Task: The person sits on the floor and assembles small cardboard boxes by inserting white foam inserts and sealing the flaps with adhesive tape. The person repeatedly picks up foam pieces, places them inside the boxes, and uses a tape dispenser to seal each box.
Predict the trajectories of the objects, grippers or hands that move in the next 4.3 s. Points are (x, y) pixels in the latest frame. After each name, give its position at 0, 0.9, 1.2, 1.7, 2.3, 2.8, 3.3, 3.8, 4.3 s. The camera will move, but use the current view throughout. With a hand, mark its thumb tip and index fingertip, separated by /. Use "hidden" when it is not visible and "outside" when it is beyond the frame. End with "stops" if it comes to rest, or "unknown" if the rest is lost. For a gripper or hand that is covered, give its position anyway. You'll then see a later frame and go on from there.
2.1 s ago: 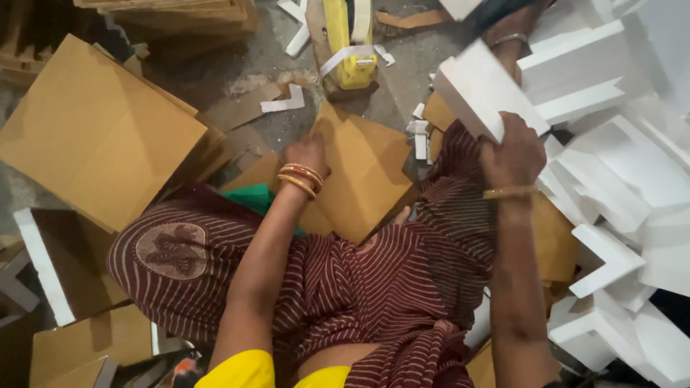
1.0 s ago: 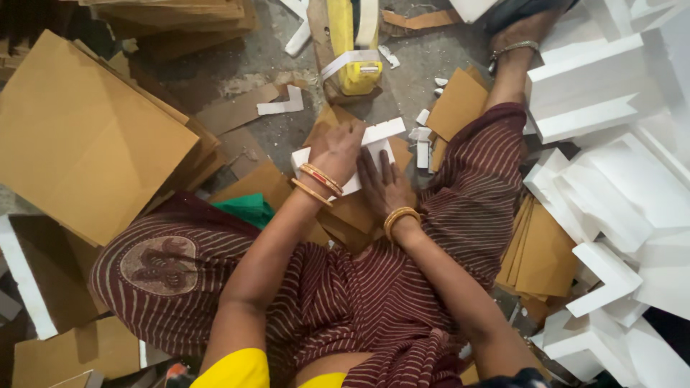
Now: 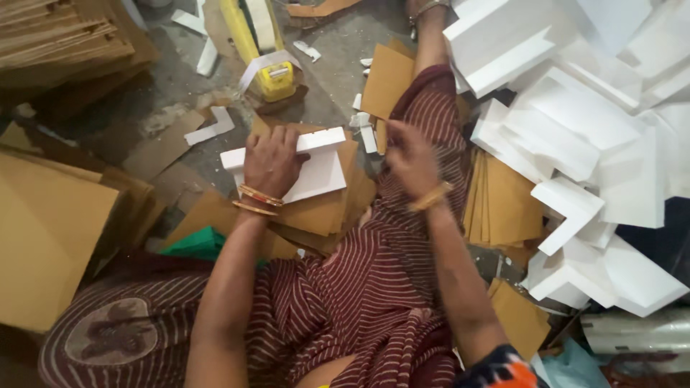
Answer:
white L-shaped foam piece: (291, 165) (288, 167) (288, 165) (281, 168) (286, 144) (292, 139) (274, 145) stops
creased brown cardboard sheet: (511, 203) (512, 206) (524, 226) (333, 195) (295, 189) (300, 188) (284, 182) (293, 177) (285, 175)
left hand: (308, 158)/(295, 137) (306, 158)/(294, 137) (287, 152)/(294, 133) (290, 148)/(285, 135) (286, 149)/(287, 127) (288, 142)/(289, 135) (281, 162)/(287, 136) (277, 153)/(277, 132) (272, 145)/(272, 133)
right hand: (396, 154)/(391, 126) (508, 204)/(515, 205) (540, 222)/(544, 222) (369, 208)/(360, 197) (321, 215)/(301, 199) (325, 213)/(300, 194) (317, 200)/(287, 191) (305, 203)/(285, 184) (309, 187)/(295, 165)

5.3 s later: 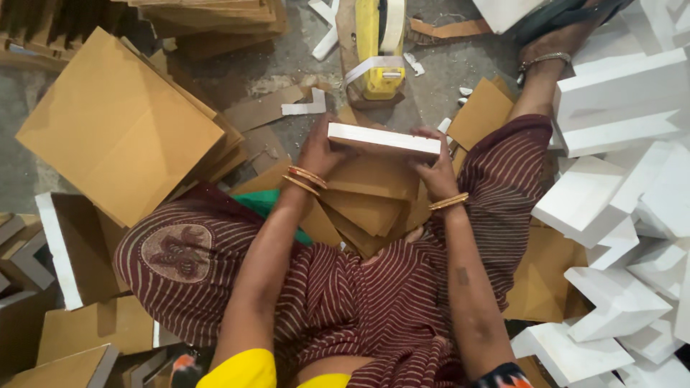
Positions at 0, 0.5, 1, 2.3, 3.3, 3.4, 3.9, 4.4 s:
white L-shaped foam piece: (384, 141) (381, 140) (351, 121) (357, 117) (367, 132) (367, 133) (399, 135) (409, 131)
creased brown cardboard sheet: (374, 172) (370, 169) (356, 153) (362, 150) (367, 162) (367, 163) (386, 166) (395, 163)
left hand: (358, 154)/(339, 121) (331, 145)/(333, 119) (348, 129)/(350, 113) (350, 122)/(356, 105) (364, 138)/(373, 121) (361, 138)/(372, 121) (353, 138)/(359, 114) (370, 138)/(376, 112)
right hand: (408, 164)/(421, 136) (404, 152)/(417, 136) (398, 138)/(397, 113) (409, 128)/(411, 118) (416, 120)/(415, 110) (418, 127)/(418, 114) (454, 136)/(441, 113) (403, 108)/(401, 107)

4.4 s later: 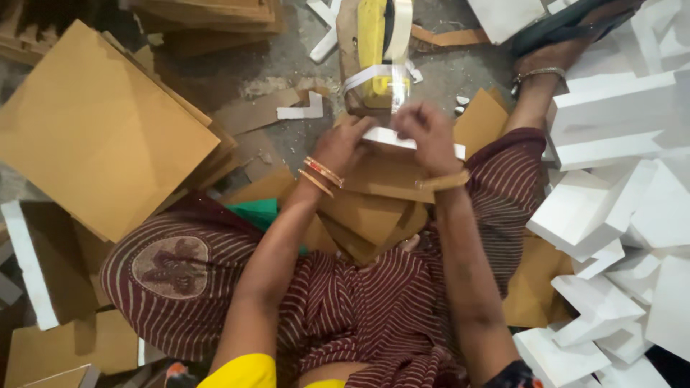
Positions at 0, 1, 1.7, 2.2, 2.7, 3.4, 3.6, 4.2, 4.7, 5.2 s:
white L-shaped foam piece: (408, 142) (416, 138) (413, 159) (418, 161) (374, 135) (353, 133) (352, 132) (353, 133) (358, 137) (372, 152)
creased brown cardboard sheet: (394, 175) (397, 172) (402, 187) (402, 187) (394, 159) (358, 169) (357, 168) (358, 167) (361, 170) (372, 185)
left hand: (367, 149)/(374, 123) (363, 148)/(372, 123) (373, 160)/(374, 141) (376, 165)/(376, 139) (376, 149)/(375, 120) (361, 140)/(367, 121) (361, 137)/(365, 118) (357, 138)/(367, 119) (363, 146)/(377, 123) (378, 160)/(390, 143)
right hand: (402, 119)/(399, 117) (405, 122)/(410, 120) (396, 141)/(399, 140) (401, 170)/(407, 144) (401, 182)/(405, 165) (409, 88)/(407, 88) (398, 153)/(393, 150) (404, 142)/(411, 137) (401, 122)/(394, 120) (418, 147)/(416, 137)

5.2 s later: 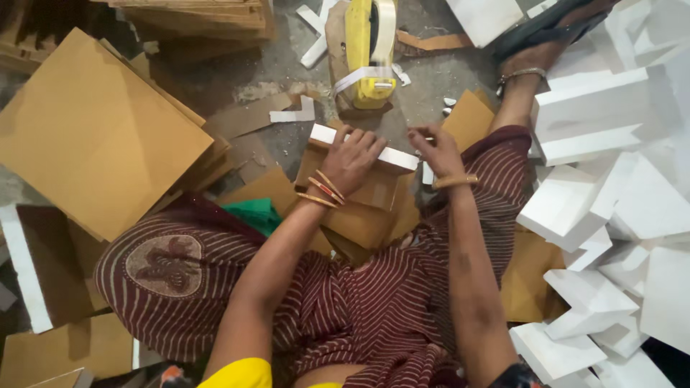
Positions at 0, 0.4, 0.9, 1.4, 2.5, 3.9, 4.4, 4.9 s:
white L-shaped foam piece: (364, 149) (392, 145) (396, 144) (404, 140) (401, 157) hidden hidden hidden
creased brown cardboard sheet: (364, 181) (379, 175) (389, 175) (393, 170) (393, 187) hidden hidden hidden
white L-shaped foam piece: (577, 203) (577, 203) (577, 203) (577, 203) (577, 203) (577, 203) (577, 203) (483, 241)
brown cardboard sheet: (359, 219) (359, 219) (359, 219) (359, 219) (359, 219) (359, 219) (374, 199) (379, 192)
left hand: (371, 156)/(383, 140) (344, 146)/(351, 127) (354, 150)/(362, 126) (367, 143)/(370, 124) (358, 154)/(363, 139) (348, 185)/(339, 156) (347, 175)/(334, 138) (351, 158)/(350, 142)
right hand: (409, 146)/(408, 136) (440, 163)/(430, 137) (394, 84)/(393, 84) (373, 161)/(368, 157) (386, 139)/(385, 138) (445, 200)/(475, 178) (575, 220)/(646, 198) (543, 283)/(561, 257)

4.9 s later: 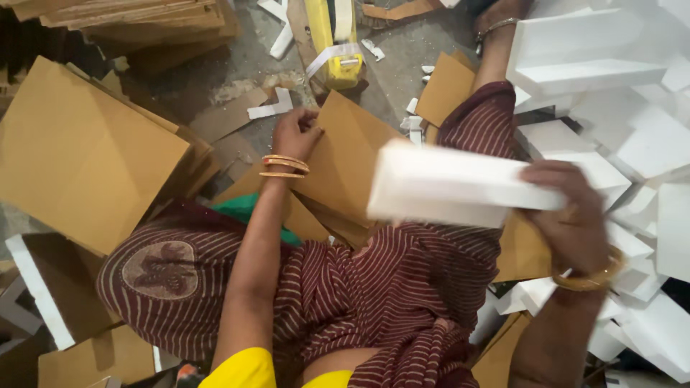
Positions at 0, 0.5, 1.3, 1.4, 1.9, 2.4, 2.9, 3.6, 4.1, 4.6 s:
white L-shaped foam piece: (458, 185) (361, 176) (366, 197) (365, 193) (344, 153) (337, 147) (334, 148) (330, 148) (334, 141) (337, 130)
brown cardboard sheet: (350, 156) (332, 147) (360, 158) (359, 156) (360, 121) hidden hidden hidden hidden hidden
creased brown cardboard sheet: hidden hidden hidden hidden hidden hidden (531, 220) (531, 220) (530, 208) (353, 170)
left hand: (320, 130)/(316, 115) (345, 136)/(338, 120) (384, 174)/(378, 138) (381, 184)/(380, 140) (354, 146)/(353, 127) (342, 143)/(332, 111) (340, 143)/(334, 112) (339, 143)/(332, 115) (336, 140)/(330, 111) (329, 135)/(326, 119)
right hand: (515, 211)/(526, 180) (396, 150)/(376, 138) (396, 173)/(388, 149) (401, 155)/(391, 131) (378, 136)/(391, 117) (384, 148)/(402, 105) (497, 223)/(542, 205) (555, 234)/(552, 226) (507, 211)/(519, 204) (348, 196)/(343, 173)

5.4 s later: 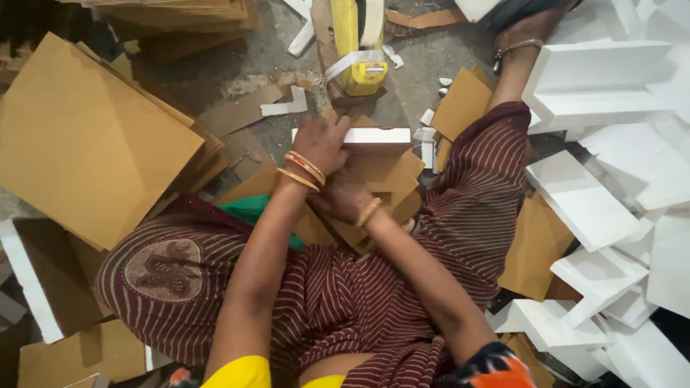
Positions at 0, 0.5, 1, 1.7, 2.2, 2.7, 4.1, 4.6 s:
white L-shaped foam piece: (354, 138) (353, 135) (360, 132) (356, 129) (353, 128) (331, 121) (329, 114) (333, 114)
creased brown cardboard sheet: (364, 168) (358, 169) (352, 164) (348, 161) (344, 159) (340, 154) (340, 149) (343, 147)
left hand: (344, 148)/(350, 120) (350, 152)/(348, 127) (316, 143)/(318, 119) (325, 146)/(310, 121) (316, 137)/(312, 115) (334, 123)/(330, 110) (324, 119)/(326, 105) (326, 121)/(332, 103)
right hand: (315, 196)/(315, 177) (409, 139)/(419, 113) (381, 148)/(397, 125) (368, 144)/(398, 116) (367, 139)/(391, 119) (364, 137)/(368, 113) (383, 126)/(390, 116) (371, 94)/(366, 95)

